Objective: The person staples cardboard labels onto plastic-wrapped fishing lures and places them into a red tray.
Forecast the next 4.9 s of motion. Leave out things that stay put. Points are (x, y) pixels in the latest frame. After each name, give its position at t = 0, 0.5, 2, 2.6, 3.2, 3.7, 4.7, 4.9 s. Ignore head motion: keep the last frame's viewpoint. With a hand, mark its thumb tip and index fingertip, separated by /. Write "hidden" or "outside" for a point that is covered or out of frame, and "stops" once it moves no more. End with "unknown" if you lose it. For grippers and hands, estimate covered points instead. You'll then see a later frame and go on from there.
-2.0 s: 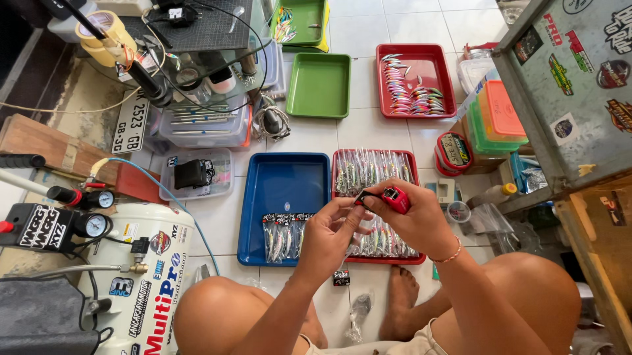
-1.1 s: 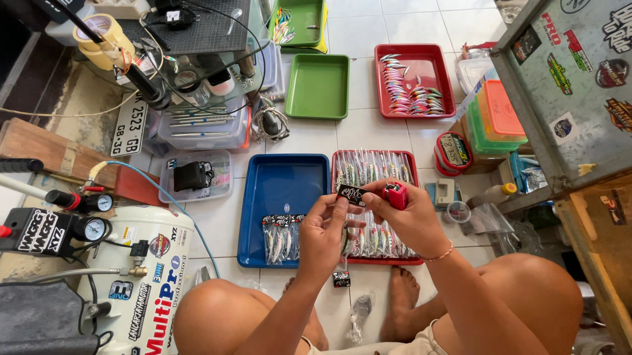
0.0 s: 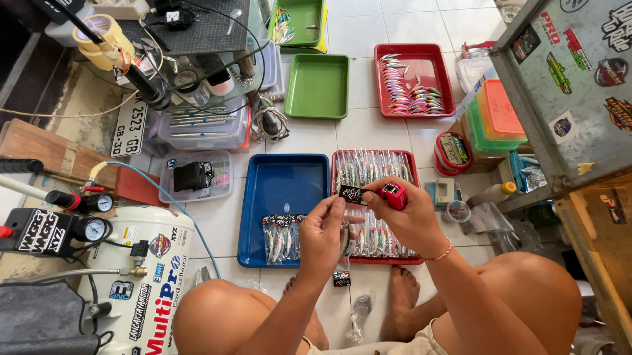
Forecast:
red stapler: (394, 196) (394, 196) (389, 175) (382, 185) (383, 182) (386, 197) (386, 239) (385, 240)
fishing lure in clear bag: (346, 235) (346, 234) (345, 231) (347, 233) (349, 233) (344, 236) (276, 242) (276, 242)
black cardboard label: (353, 194) (353, 195) (350, 194) (354, 198) (357, 198) (350, 204) (277, 220) (277, 220)
left hand: (342, 201)/(352, 200) (341, 200)/(346, 199) (337, 203)/(341, 198) (347, 210)/(347, 199) (350, 209)/(352, 201) (349, 200)/(351, 198) (288, 236)/(282, 230) (286, 239)/(281, 234)
right hand: (366, 198)/(367, 192) (366, 197)/(366, 191) (404, 167)/(374, 162) (365, 208)/(365, 180) (367, 197)/(366, 178) (354, 208)/(358, 203) (367, 248)/(388, 241) (372, 248)/(386, 243)

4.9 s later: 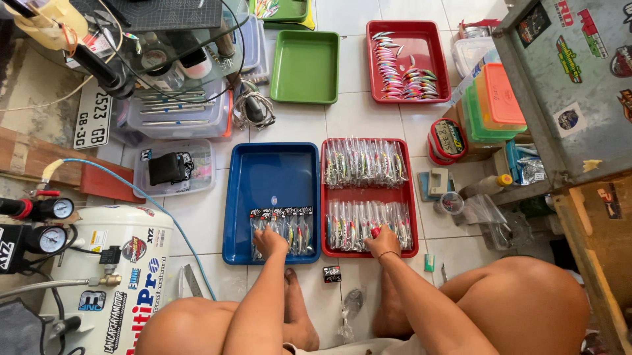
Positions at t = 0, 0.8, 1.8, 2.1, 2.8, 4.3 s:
red stapler: (376, 233) (348, 217) (332, 274) (332, 268) (411, 194) (405, 199)
fishing lure in clear bag: hidden (313, 197) (317, 223) (313, 222) (342, 234) (345, 248)
black cardboard label: hidden hidden hidden (327, 274) (362, 195) (355, 200)
left hand: (273, 234)/(268, 227) (306, 165)/(324, 162) (322, 199)/(320, 190) (314, 194)/(317, 186) (354, 214)/(351, 204) (344, 209)/(347, 204)
right hand: (363, 241)/(377, 236) (329, 217)/(331, 223) (334, 273)/(335, 272) (331, 267)/(329, 263) (374, 197)/(373, 188) (368, 202)/(367, 197)

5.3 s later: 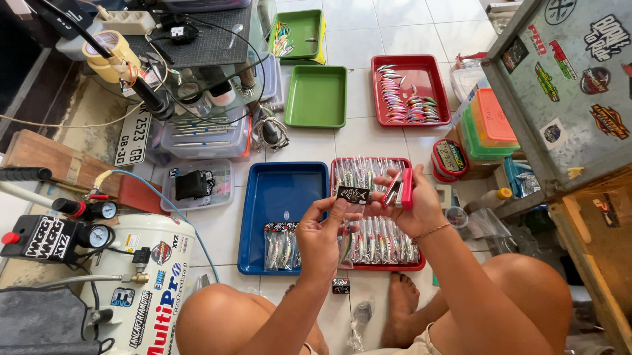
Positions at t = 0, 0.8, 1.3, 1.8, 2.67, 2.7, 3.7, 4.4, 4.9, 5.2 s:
red stapler: (401, 188) (392, 165) (388, 174) (378, 184) (405, 216) (403, 222) (404, 241) (379, 214) (343, 270) (339, 284)
fishing lure in clear bag: (347, 237) (345, 237) (343, 233) (346, 234) (295, 220) (292, 224) (264, 249) (258, 247) stops
black cardboard label: (353, 195) (355, 197) (349, 195) (353, 198) (295, 199) (293, 204) (265, 229) stops
fishing lure in clear bag: hidden hidden hidden hidden hidden hidden (403, 231) (362, 204) (324, 197) (332, 203)
left hand: (341, 202)/(343, 200) (344, 205)/(345, 201) (339, 207)/(338, 201) (348, 209)/(348, 199) (291, 203)/(294, 204) (288, 207)/(291, 208) (281, 249)/(261, 240) (368, 195)/(354, 192) (320, 170)/(322, 171) (329, 179)/(334, 174)
right hand: (418, 165)/(389, 174) (413, 160)/(376, 158) (384, 191)/(371, 161) (366, 205)/(362, 177) (386, 220)/(394, 224) (384, 227)/(393, 232) (394, 241)/(399, 246) (366, 216)/(371, 212) (335, 279)/(338, 275) (351, 282)/(346, 283)

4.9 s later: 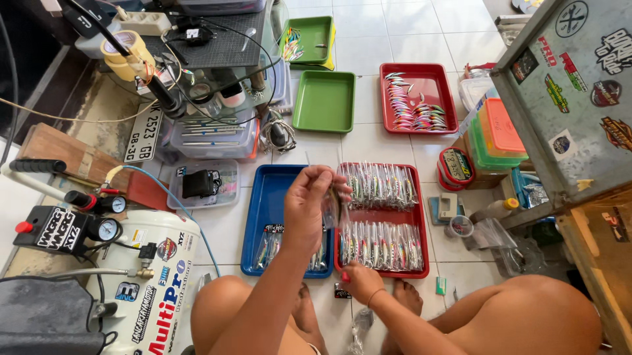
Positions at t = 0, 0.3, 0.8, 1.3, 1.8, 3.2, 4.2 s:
red stapler: (346, 276) (341, 290) (407, 181) (419, 198) (417, 202) (409, 198) (405, 196)
fishing lure in clear bag: (332, 202) (340, 209) (345, 214) (360, 248) (362, 248) (358, 245) (353, 241)
black cardboard label: hidden (340, 289) (375, 177) (381, 206) (382, 209) (366, 200) (359, 199)
left hand: (329, 175)/(331, 176) (338, 184)/(343, 180) (348, 192)/(351, 185) (376, 214)/(377, 211) (378, 213)/(380, 213) (358, 204)/(362, 200) (350, 204)/(351, 205)
right hand: (338, 285)/(341, 281) (353, 289)/(349, 290) (378, 179)/(379, 176) (380, 205)/(381, 199) (382, 204)/(382, 200) (378, 201)/(378, 197) (374, 201)/(373, 198)

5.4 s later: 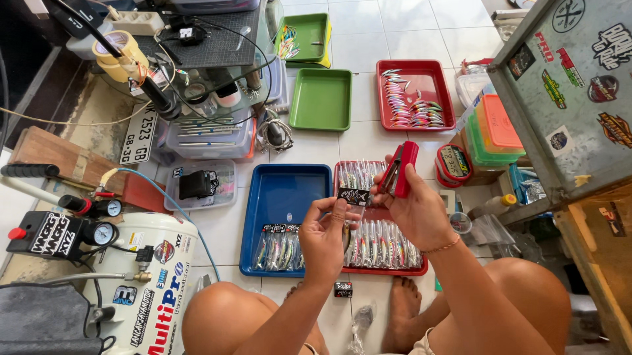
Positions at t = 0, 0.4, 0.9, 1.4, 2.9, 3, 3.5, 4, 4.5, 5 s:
red stapler: (399, 170) (385, 186) (382, 186) (407, 184) (404, 251) (409, 249) (412, 253) (414, 247) (376, 210) (349, 258)
fishing lure in clear bag: (348, 235) (350, 235) (352, 235) (347, 233) (251, 242) (253, 245) (255, 248) (255, 245) (256, 251) (256, 251)
black cardboard label: (354, 197) (355, 198) (357, 201) (356, 197) (254, 224) (257, 227) (261, 227) (255, 225) (260, 228) (260, 228)
fishing lure in clear bag: hidden hidden hidden hidden (408, 241) (408, 241) (408, 241) (409, 233) (359, 212) (346, 213)
left hand: (341, 203)/(344, 202) (349, 207)/(351, 204) (351, 209)/(353, 203) (345, 201)/(347, 201) (256, 249)/(247, 242) (255, 252)/(247, 246) (254, 250)/(250, 251) (254, 248)/(252, 252) (316, 184)/(325, 187) (334, 169)/(341, 172)
right hand: (410, 166)/(385, 159) (378, 200)/(369, 175) (371, 203)/(367, 183) (381, 181)/(381, 182) (396, 251)/(412, 251) (398, 251)/(416, 250) (404, 258)/(419, 256) (401, 247)/(413, 247) (353, 214)/(363, 205) (342, 270)/(342, 263)

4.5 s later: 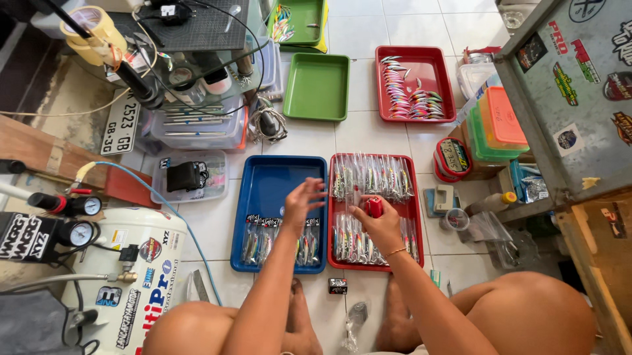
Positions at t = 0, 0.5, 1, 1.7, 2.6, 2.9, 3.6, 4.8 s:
red stapler: (374, 207) (344, 253) (333, 287) (427, 184) (412, 200) (408, 193) (406, 195) (405, 197)
fishing lure in clear bag: (355, 209) (344, 216) (332, 215) (342, 232) (355, 248) (350, 240) stops
black cardboard label: hidden hidden (333, 287) (384, 182) (373, 202) (362, 198) stops
left hand: (311, 179)/(321, 181) (332, 169)/(339, 172) (328, 192)/(334, 181) (353, 202)/(351, 195) (375, 214)/(373, 211) (354, 203)/(361, 202) stops
right hand: (350, 212)/(360, 201) (337, 265)/(337, 259) (347, 284)/(341, 285) (391, 185)/(391, 175) (379, 206)/(379, 199) (374, 197)/(371, 188) (374, 202)/(374, 193) (376, 200)/(375, 193)

